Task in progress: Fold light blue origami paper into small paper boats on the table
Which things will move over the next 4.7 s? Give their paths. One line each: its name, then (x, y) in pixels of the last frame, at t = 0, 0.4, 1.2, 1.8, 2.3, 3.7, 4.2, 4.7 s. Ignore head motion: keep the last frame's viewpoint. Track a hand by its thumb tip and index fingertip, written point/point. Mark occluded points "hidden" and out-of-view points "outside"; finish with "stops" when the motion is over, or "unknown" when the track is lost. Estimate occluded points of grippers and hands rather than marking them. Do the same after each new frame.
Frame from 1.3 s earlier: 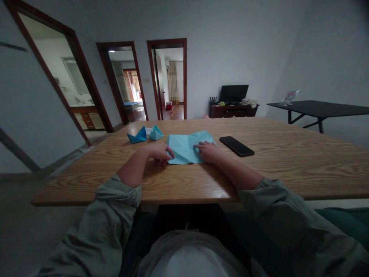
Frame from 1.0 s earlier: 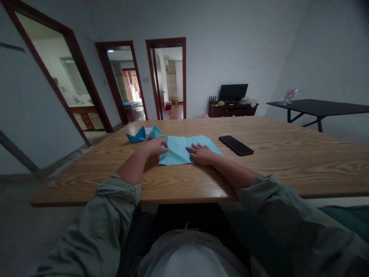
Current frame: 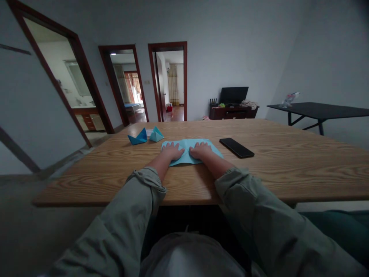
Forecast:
left hand: (185, 149)/(178, 144) (182, 148)/(176, 143) (174, 147)/(170, 142) (179, 147)/(174, 143) (171, 144)/(168, 142) (157, 137)/(155, 129) (157, 138)/(152, 129) (162, 141)/(158, 134)
right hand: (191, 147)/(199, 143) (195, 145)/(199, 142) (183, 152)/(186, 146) (195, 147)/(198, 142) (200, 145)/(205, 143) (184, 154)/(184, 148) stops

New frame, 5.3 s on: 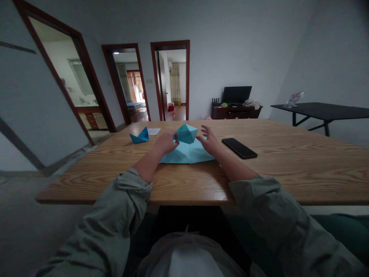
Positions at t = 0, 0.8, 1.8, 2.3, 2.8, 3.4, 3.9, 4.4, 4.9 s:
light blue origami boat paper: (186, 134) (189, 138) (186, 139) (183, 140) (187, 138) (186, 140) (187, 144) stops
left hand: (177, 142)/(177, 139) (184, 133)/(176, 124) (187, 141)/(184, 139) (187, 138)/(186, 141) (193, 144)/(187, 127) (181, 144)/(184, 134) (185, 147)/(187, 137) (186, 146)/(185, 136) (184, 144)/(185, 142)
right hand: (197, 136)/(202, 126) (193, 136)/(193, 138) (192, 141)/(192, 130) (186, 152)/(186, 135) (190, 145)/(188, 129) (193, 142)/(190, 134) (195, 146)/(187, 139) (190, 147)/(189, 138) (194, 149)/(193, 145)

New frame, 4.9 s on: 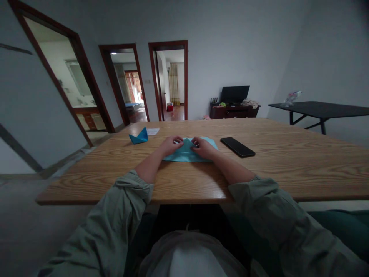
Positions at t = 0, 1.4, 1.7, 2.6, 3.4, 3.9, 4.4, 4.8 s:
light blue origami boat paper: (187, 145) (187, 138) (188, 134) (185, 140) (184, 142) (185, 143) (184, 136) (184, 142)
left hand: (183, 144)/(184, 142) (183, 137)/(177, 130) (189, 146)/(187, 142) (179, 136)/(175, 128) (179, 136)/(177, 131) (181, 139)/(182, 133) (181, 139)/(181, 136) (177, 139)/(179, 135)
right hand: (193, 149)/(192, 144) (190, 143)/(190, 142) (191, 140)/(192, 140) (193, 139)/(194, 135) (194, 142)/(193, 138) (195, 141)/(195, 139) (197, 139)/(196, 137) (194, 140)/(196, 133)

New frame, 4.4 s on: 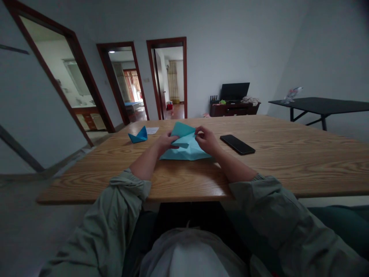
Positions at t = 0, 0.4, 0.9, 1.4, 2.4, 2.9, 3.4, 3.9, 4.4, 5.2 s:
light blue origami boat paper: (183, 135) (184, 141) (185, 140) (187, 139) (189, 129) (194, 129) (189, 132) (192, 127) (188, 138) (188, 140)
left hand: (181, 137)/(181, 134) (177, 138)/(179, 134) (182, 137)/(176, 126) (185, 138)/(179, 126) (191, 133)/(190, 123) (187, 129)/(189, 122) (190, 137)/(175, 122) (188, 143)/(187, 141) (175, 145)/(177, 144) (174, 149)/(175, 140)
right hand: (197, 138)/(196, 136) (194, 139)/(196, 131) (194, 138)/(194, 133) (194, 136)/(196, 133) (187, 139)/(183, 131) (187, 136)/(185, 132) (189, 133)/(191, 136) (195, 129)/(197, 130) (202, 141)/(203, 141) (202, 146)/(199, 139)

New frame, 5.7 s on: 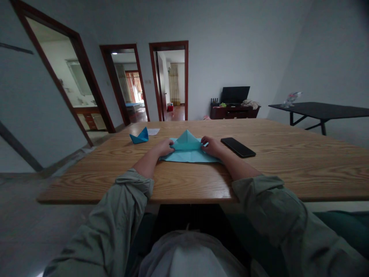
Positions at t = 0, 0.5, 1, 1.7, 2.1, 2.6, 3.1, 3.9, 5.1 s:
light blue origami boat paper: (187, 142) (188, 142) (187, 142) (190, 133) (189, 135) (186, 135) (188, 136) (190, 131) (188, 123)
left hand: (173, 150)/(174, 148) (177, 148)/(175, 150) (174, 152)/(174, 144) (175, 139)/(175, 139) (175, 136)/(175, 140) (172, 130)/(173, 139) (173, 135)/(170, 134) (179, 139)/(175, 131) (180, 135)/(179, 137)
right hand: (202, 148)/(201, 144) (199, 148)/(201, 150) (202, 150)/(201, 147) (202, 137)/(205, 138) (198, 140)/(201, 139) (200, 145)/(200, 137) (204, 140)/(202, 137) (202, 137)/(207, 123) (203, 131)/(201, 136)

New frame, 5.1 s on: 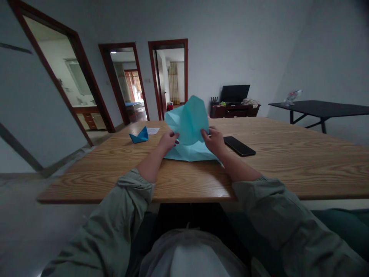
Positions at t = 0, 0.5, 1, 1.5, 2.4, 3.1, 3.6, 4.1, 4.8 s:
light blue origami boat paper: (188, 122) (185, 123) (187, 139) (191, 143) (189, 147) (189, 147) (189, 147) (186, 148) (190, 152)
left hand: (180, 134)/(179, 136) (158, 128)/(158, 131) (167, 136)/(167, 137) (168, 142)/(167, 137) (190, 151)/(190, 145) (183, 148)/(178, 142) (189, 148)/(188, 145) (174, 145)/(171, 141) (169, 141)/(168, 144)
right hand: (203, 130)/(201, 135) (213, 129)/(215, 137) (207, 141)/(211, 131) unknown

